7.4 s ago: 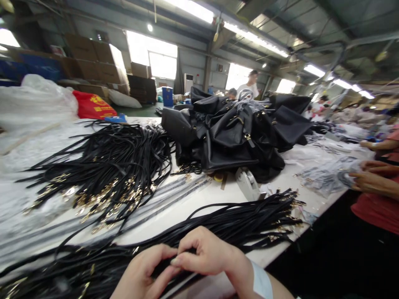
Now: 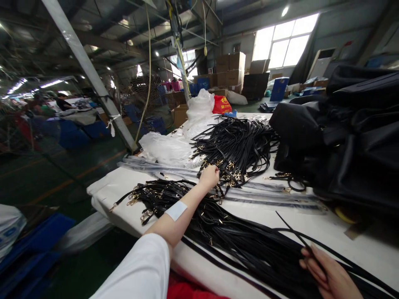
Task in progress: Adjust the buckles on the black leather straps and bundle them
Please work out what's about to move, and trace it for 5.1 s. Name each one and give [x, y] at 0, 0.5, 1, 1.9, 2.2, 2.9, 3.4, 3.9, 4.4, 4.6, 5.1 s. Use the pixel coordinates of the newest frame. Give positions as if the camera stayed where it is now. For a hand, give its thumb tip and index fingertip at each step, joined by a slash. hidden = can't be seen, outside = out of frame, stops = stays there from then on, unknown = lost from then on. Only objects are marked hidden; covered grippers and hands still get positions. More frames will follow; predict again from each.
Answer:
long black leather strap with gold clasp: [311, 252] hidden hidden [288, 251] [284, 246] [302, 244] [303, 248] [303, 250] [297, 252] [299, 252] [312, 259]
short black strap with gold buckle: [218, 177] [222, 182] [232, 194] [238, 229] [259, 242] [258, 239] [257, 237] [258, 239] [263, 242] [268, 248] [273, 245]

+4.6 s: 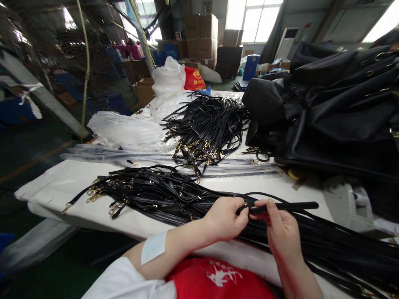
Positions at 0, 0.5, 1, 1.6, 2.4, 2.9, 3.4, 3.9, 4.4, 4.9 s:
long black leather strap with gold clasp: [263, 208] [272, 211] [273, 211] [269, 213] [271, 211] [272, 215] [276, 217] [278, 213] [265, 210] [266, 212]
short black strap with gold buckle: [240, 211] [244, 208] [244, 212] [245, 212] [249, 215] [248, 212] [252, 212] [242, 210] stops
left hand: [247, 210]/[241, 218] [254, 210]/[248, 218] [255, 215]/[249, 224] [252, 214]/[248, 223] [256, 216]/[250, 222] [255, 212]/[245, 220] [262, 211]/[263, 222] [263, 222]/[255, 209] [261, 218]/[256, 209] [265, 221]/[261, 208]
right hand: [266, 202]/[254, 204] [286, 208]/[270, 206] [286, 204]/[272, 205] [277, 212]/[263, 209] [275, 204]/[272, 204] [263, 213]/[269, 210] [267, 214]/[271, 213] [322, 214]/[296, 193] [266, 208]/[267, 222] [265, 209]/[261, 221]

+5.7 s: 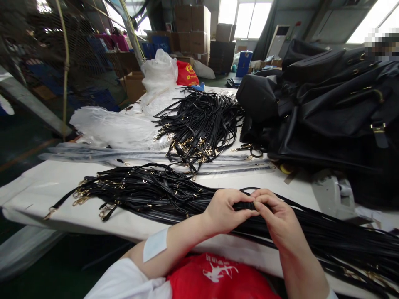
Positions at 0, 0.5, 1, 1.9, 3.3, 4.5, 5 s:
long black leather strap with gold clasp: [258, 207] [259, 206] [252, 207] [238, 207] [247, 204] [253, 209] [258, 204]
short black strap with gold buckle: [239, 206] [238, 205] [235, 197] hidden [221, 199] [234, 204] [238, 200]
left hand: [260, 214]/[257, 203] [260, 214]/[256, 203] [249, 200]/[248, 196] unknown
right hand: [255, 202]/[253, 208] [256, 202]/[255, 207] [248, 212]/[246, 198] [244, 214]/[248, 209] [259, 200]/[250, 214] [250, 202]/[259, 221] [257, 201]/[261, 219]

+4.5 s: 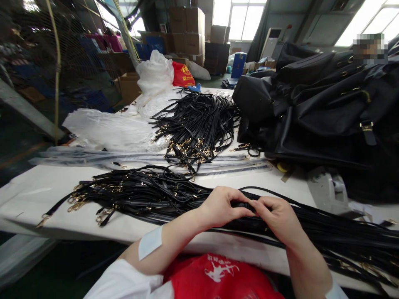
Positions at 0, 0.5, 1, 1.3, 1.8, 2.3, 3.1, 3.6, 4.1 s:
long black leather strap with gold clasp: [252, 208] [257, 203] [254, 207] [248, 203] [237, 199] hidden hidden hidden hidden
short black strap with gold buckle: [235, 203] [238, 200] [237, 204] [212, 190] hidden hidden hidden hidden hidden
long black leather strap with gold clasp: hidden hidden hidden hidden hidden hidden [216, 139] [223, 142] [228, 138]
left hand: [255, 216]/[254, 207] [257, 211]/[254, 201] [257, 216]/[254, 205] [229, 199]/[226, 191] [148, 157]/[147, 155] [202, 159]/[206, 154] [209, 166]/[207, 160] [219, 163]/[217, 160] [221, 158]/[223, 157]
right hand: [250, 201]/[259, 220] [257, 200]/[261, 218] [252, 206]/[255, 221] [253, 215]/[252, 221] [248, 202]/[246, 197] [244, 214]/[242, 213] [240, 222]/[240, 227] [246, 224]/[247, 230] [244, 214]/[242, 221]

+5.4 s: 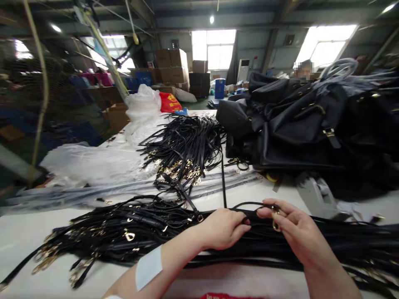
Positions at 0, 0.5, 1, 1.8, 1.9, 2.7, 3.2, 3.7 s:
long black leather strap with gold clasp: [224, 195] [244, 234] [276, 228] [247, 218] [242, 209] [249, 218] [235, 215] [236, 217]
short black strap with gold buckle: [186, 198] [186, 198] [186, 198] [186, 198] [186, 198] [201, 202] [221, 206] [219, 212]
right hand: [268, 211]/[262, 203] outside/[393, 211] [385, 193]/outside unknown

